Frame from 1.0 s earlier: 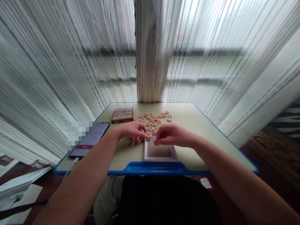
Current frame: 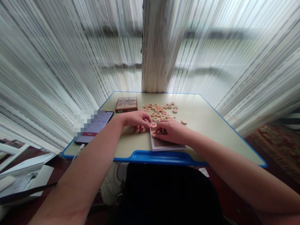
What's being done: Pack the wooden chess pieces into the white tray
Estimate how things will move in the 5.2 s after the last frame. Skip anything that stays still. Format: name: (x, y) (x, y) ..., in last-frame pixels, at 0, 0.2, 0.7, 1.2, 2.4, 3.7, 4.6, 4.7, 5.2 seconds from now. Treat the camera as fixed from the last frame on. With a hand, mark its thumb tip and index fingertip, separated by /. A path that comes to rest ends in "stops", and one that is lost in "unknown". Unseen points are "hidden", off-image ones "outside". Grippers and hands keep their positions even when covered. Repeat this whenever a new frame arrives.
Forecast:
round wooden chess piece with red character: hidden hidden hidden hidden hidden hidden (168, 111) (166, 111) (152, 134)
left hand: (152, 128)/(151, 125) (153, 129)/(151, 126) (152, 129)/(151, 126) (152, 129)/(151, 126) (149, 124)/(152, 123) (146, 109)/(148, 110) (147, 111)/(149, 112) stops
right hand: (155, 136)/(157, 134) (155, 135)/(160, 134) (155, 134)/(158, 134) (155, 134)/(159, 135) (174, 115)/(171, 115) (165, 114)/(165, 113) (167, 113)/(167, 111) (167, 113)/(165, 112) (162, 137)/(154, 140)

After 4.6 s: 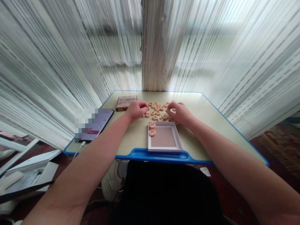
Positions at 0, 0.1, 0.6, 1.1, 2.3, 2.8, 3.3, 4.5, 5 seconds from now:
round wooden chess piece with red character: (168, 109) (166, 109) (152, 132) (151, 132) stops
left hand: (147, 109)/(149, 110) (147, 109)/(149, 110) (147, 110)/(149, 111) (147, 109)/(149, 111) (147, 115)/(147, 117) (146, 125)/(145, 127) (147, 126)/(146, 128) (148, 111)/(153, 108) (144, 111)/(152, 109)
right hand: (167, 111)/(167, 109) (167, 111)/(165, 110) (161, 135)/(154, 138) (156, 123)/(156, 119) (159, 134)/(156, 132) (155, 133)/(150, 129) (155, 132)/(152, 129) (161, 109)/(159, 110) (160, 109)/(157, 113)

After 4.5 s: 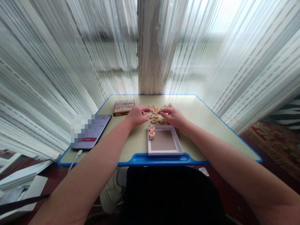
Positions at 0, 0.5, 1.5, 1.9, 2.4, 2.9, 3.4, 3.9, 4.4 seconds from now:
round wooden chess piece with red character: hidden hidden (165, 116) (166, 114) (161, 140) (159, 145) (153, 144) (152, 144) (151, 143)
left hand: (147, 115)/(151, 111) (142, 115)/(150, 113) (139, 113)/(147, 112) (142, 113)/(146, 115) (141, 117)/(142, 122) stops
right hand: (160, 113)/(157, 114) (159, 112)/(155, 116) (164, 116)/(164, 116) (166, 115)/(164, 113) (161, 143)/(157, 141) (165, 145)/(162, 143) (159, 143)/(158, 143) (153, 145)/(154, 143) (153, 145)/(151, 142)

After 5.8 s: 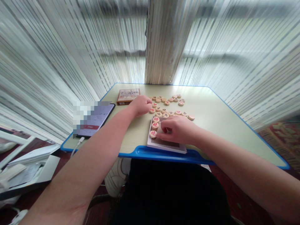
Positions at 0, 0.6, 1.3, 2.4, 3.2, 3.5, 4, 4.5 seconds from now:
round wooden chess piece with red character: hidden hidden hidden hidden (178, 110) (174, 108) (157, 133) (156, 134)
left hand: (148, 106)/(147, 110) (150, 104)/(149, 107) (157, 112)/(158, 109) (151, 102)/(150, 105) (150, 115)/(150, 119) (154, 114)/(154, 116) (152, 116)/(150, 119) (152, 117)/(150, 118)
right hand: (157, 134)/(167, 134) (168, 119)/(163, 118) (187, 99)/(181, 100) (175, 105)/(172, 105) (178, 106)/(180, 110) (174, 108)/(174, 109) (160, 135)/(158, 137) (160, 135)/(164, 136)

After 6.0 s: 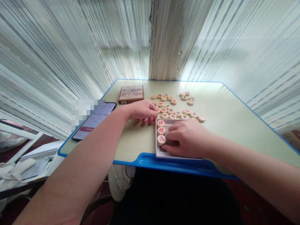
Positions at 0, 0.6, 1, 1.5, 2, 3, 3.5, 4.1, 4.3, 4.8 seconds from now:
white square tray: (177, 140) (177, 140) (177, 133) (175, 128) (176, 130) stops
round wooden chess piece with red character: (161, 139) (161, 128) stops
round wooden chess piece with red character: hidden (157, 109) (154, 102) (153, 101) (164, 107) (169, 135) (165, 136) (162, 135) (162, 137) (161, 139)
left hand: (156, 119)/(154, 122) (156, 113)/(160, 110) (154, 107)/(154, 101) (165, 106)/(158, 102) (171, 111)/(159, 107) (152, 115)/(153, 117) (153, 116)/(157, 116) (155, 114)/(164, 112) (155, 114)/(163, 113) (156, 113)/(160, 115)
right hand: (163, 143)/(175, 145) (176, 127)/(169, 119) (176, 116)/(173, 117) (176, 112)/(173, 112) (173, 109)/(171, 114) (179, 138)/(177, 138) (172, 137)/(170, 137) (168, 138)/(172, 136) (168, 139)/(170, 138) (168, 137)/(166, 140)

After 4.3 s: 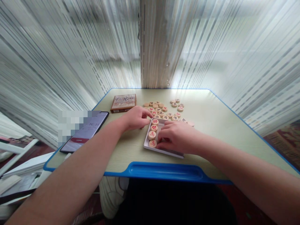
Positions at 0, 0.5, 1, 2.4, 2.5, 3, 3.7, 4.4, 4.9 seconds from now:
left hand: (146, 121)/(154, 120) (147, 120)/(151, 122) (147, 121)/(150, 123) (147, 121)/(149, 123) (147, 121)/(149, 123) (147, 121)/(148, 123) (147, 121)/(148, 123) (148, 120)/(149, 123) (149, 120)/(151, 123)
right hand: (158, 146)/(160, 144) (158, 144)/(156, 147) (156, 147)/(156, 147) (157, 146)/(149, 150) (157, 146)/(148, 150) (159, 137)/(154, 139) (160, 146)/(152, 150) (180, 116)/(175, 117) (160, 128)/(157, 127)

